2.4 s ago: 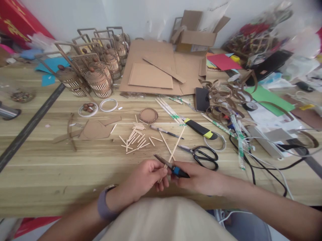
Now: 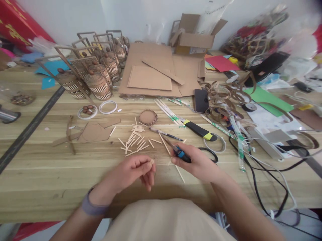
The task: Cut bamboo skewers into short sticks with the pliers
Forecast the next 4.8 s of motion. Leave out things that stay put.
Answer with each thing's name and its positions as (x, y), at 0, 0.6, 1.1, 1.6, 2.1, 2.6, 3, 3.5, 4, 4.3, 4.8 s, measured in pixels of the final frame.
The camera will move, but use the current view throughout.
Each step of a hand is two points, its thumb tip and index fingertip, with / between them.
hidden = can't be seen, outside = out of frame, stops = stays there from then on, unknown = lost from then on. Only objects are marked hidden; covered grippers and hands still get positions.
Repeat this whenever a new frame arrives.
blue-handled pliers: (180, 153) (168, 158) (164, 155) (170, 159) (183, 168) (176, 167) (176, 167) (176, 168) (176, 169) (176, 169) (177, 156)
bamboo skewer: (177, 151) (169, 154) (159, 138) (159, 139) (165, 149) (169, 156) (170, 156) (170, 156) (169, 157) (170, 156) (164, 157)
bunch of short bamboo sticks: (151, 163) (157, 168) (157, 160) (157, 161) (158, 166) (161, 172) (161, 172) (161, 170) (161, 171) (161, 171) (158, 161)
left hand: (156, 162)/(154, 173) (170, 163)/(166, 171) (165, 153)/(160, 155) (165, 153)/(163, 157) (168, 160)/(167, 167) (172, 165)/(171, 175) (172, 166)/(170, 176) (174, 166)/(168, 177) (173, 164)/(169, 175) (173, 165)/(167, 177) (157, 162)/(154, 173)
right hand: (168, 158)/(174, 160) (163, 162)/(156, 155) (156, 164)/(158, 145) (161, 169)/(164, 155) (179, 180)/(177, 177) (173, 179)/(171, 179) (174, 181)/(171, 179) (176, 180)/(171, 177) (178, 183)/(171, 178) (175, 181)/(171, 177) (175, 157)/(171, 151)

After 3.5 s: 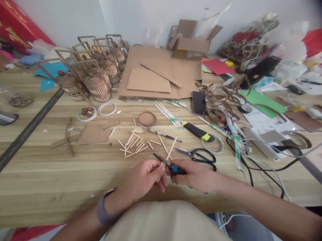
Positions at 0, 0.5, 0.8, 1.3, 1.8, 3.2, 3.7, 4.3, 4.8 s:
blue-handled pliers: (175, 169) (175, 169) (175, 170) (176, 157) (170, 155) (168, 156) (167, 157) (164, 159) (188, 169)
bamboo skewer: (169, 157) (168, 158) (169, 157) (163, 158) (162, 159) (161, 167) (159, 150) (160, 149) (161, 157)
bunch of short bamboo sticks: (160, 171) (160, 172) (160, 172) (157, 162) (157, 161) (158, 167) stops
left hand: (173, 167)/(167, 178) (172, 165)/(168, 176) (172, 165)/(167, 178) (157, 163)/(154, 175) (155, 162)/(157, 169) (170, 159)/(165, 167) (165, 155)/(163, 159) (165, 158)/(163, 160) (165, 158)/(165, 163)
right hand: (175, 181)/(170, 178) (177, 183)/(170, 179) (175, 182)/(170, 178) (174, 158)/(170, 152) (167, 157)/(167, 152) (164, 160)/(156, 154) (158, 165)/(158, 145) (156, 169)/(157, 145) (185, 178)/(179, 175)

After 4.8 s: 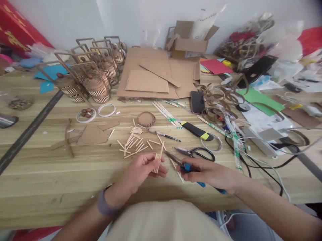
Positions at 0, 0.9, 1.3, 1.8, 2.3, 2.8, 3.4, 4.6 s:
blue-handled pliers: (187, 167) (175, 167) stops
bamboo skewer: (160, 156) (166, 163) stops
bunch of short bamboo sticks: (156, 164) (160, 171) (161, 171) (161, 171) (161, 171) (161, 171) (162, 167) (162, 166)
left hand: (164, 158)/(164, 162) (172, 164)/(170, 174) (172, 164)/(168, 175) stops
right hand: (184, 176)/(178, 174) (173, 180)/(169, 178) (175, 179)/(172, 178) (176, 183)/(170, 179) (177, 183)/(171, 178) (177, 184)/(171, 179) (178, 181)/(172, 177) (175, 183)/(169, 178)

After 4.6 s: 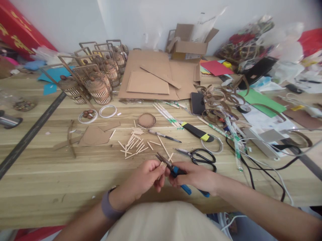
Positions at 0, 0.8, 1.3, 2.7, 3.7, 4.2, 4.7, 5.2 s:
blue-handled pliers: (175, 170) (184, 160) (170, 160) (169, 158) (171, 153) (172, 144) (168, 153) (166, 152)
bamboo skewer: (168, 162) (161, 157) (162, 162) hidden hidden hidden hidden hidden
bamboo skewer: (168, 154) (168, 154) (168, 154) (168, 154) (166, 153) (164, 145) (150, 136) (143, 129)
bunch of short bamboo sticks: (162, 167) (155, 161) (159, 163) (158, 167) (137, 143) (134, 142) stops
short bamboo measuring stick: hidden hidden hidden hidden hidden (161, 167) (154, 154) (149, 151)
left hand: (170, 164)/(167, 175) (161, 162)/(159, 172) (159, 166)/(160, 173) (168, 160)/(166, 169) (143, 150)/(146, 143) (169, 159)/(169, 169) (160, 145)/(158, 152) (152, 142)/(153, 151)
right hand: (176, 184)/(169, 178) (177, 165)/(176, 164) (169, 162)/(168, 161) (164, 164)/(161, 155) (174, 158)/(170, 152) (164, 143)/(163, 140) (155, 160)/(158, 143) (152, 159)/(160, 146)

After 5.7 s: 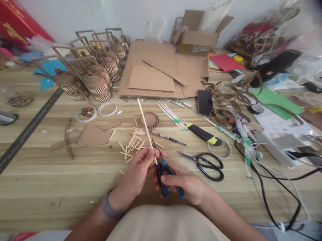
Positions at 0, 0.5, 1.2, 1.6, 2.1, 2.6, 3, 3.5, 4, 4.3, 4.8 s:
blue-handled pliers: (162, 167) (170, 155) (186, 169) (177, 173) (177, 174) (177, 174) (177, 174) (175, 173) (176, 174) (174, 171) (171, 151)
bamboo skewer: (147, 132) (148, 134) (160, 145) (169, 156) (171, 158) (172, 158) (173, 157) (172, 158) (174, 156) (168, 151) (182, 142)
short bamboo measuring stick: (153, 157) (154, 156) (155, 166) (161, 175) (162, 178) (162, 178) (162, 177) (161, 177) (162, 175) (158, 172) (157, 158)
left hand: (158, 149)/(159, 158) (160, 146)/(160, 152) (162, 158)/(162, 169) (172, 170)/(176, 181) (173, 173)/(173, 187) (173, 172)/(174, 188) (172, 171)/(173, 186) (171, 168)/(169, 183) (170, 169)/(169, 180) (166, 164)/(165, 174) (157, 158)/(159, 166)
right hand: (160, 176)/(156, 171) (158, 165)/(164, 151) (184, 180)/(178, 173) (178, 186)/(169, 178) (178, 191)/(168, 180) (179, 191)/(172, 184) (181, 190)/(175, 185) (182, 192)/(175, 185) (180, 190)/(172, 184) (174, 185)/(170, 183) (168, 155)/(166, 150)

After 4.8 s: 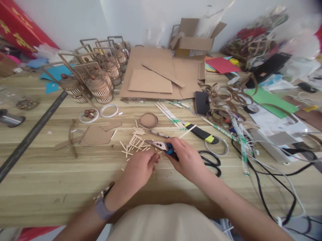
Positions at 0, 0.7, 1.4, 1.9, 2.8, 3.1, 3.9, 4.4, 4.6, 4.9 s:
blue-handled pliers: (169, 148) (162, 141) (172, 145) (167, 151) (168, 157) (167, 156) (185, 163) (181, 176) (179, 174) (178, 174)
bamboo skewer: (179, 139) (177, 136) (172, 141) (167, 145) (157, 142) (157, 142) (160, 149) (169, 161) stops
short bamboo measuring stick: (156, 155) (157, 156) (157, 157) (156, 161) (157, 162) (157, 162) (157, 164) (162, 175) stops
left hand: (156, 155)/(158, 162) (148, 151)/(152, 154) (157, 154)/(155, 163) (166, 151)/(164, 160) (165, 153)/(161, 158) (167, 153)/(164, 159) (166, 159)/(166, 161) (173, 172)/(173, 178) (175, 174)/(174, 181) (176, 176)/(173, 183)
right hand: (167, 151)/(164, 147) (162, 145)/(162, 142) (163, 149)/(167, 149) (163, 155)/(158, 147) (160, 164)/(161, 153) (159, 164)/(161, 151) (176, 174)/(175, 169) (181, 193)/(179, 188) (182, 192)/(176, 187) (182, 191)/(175, 185)

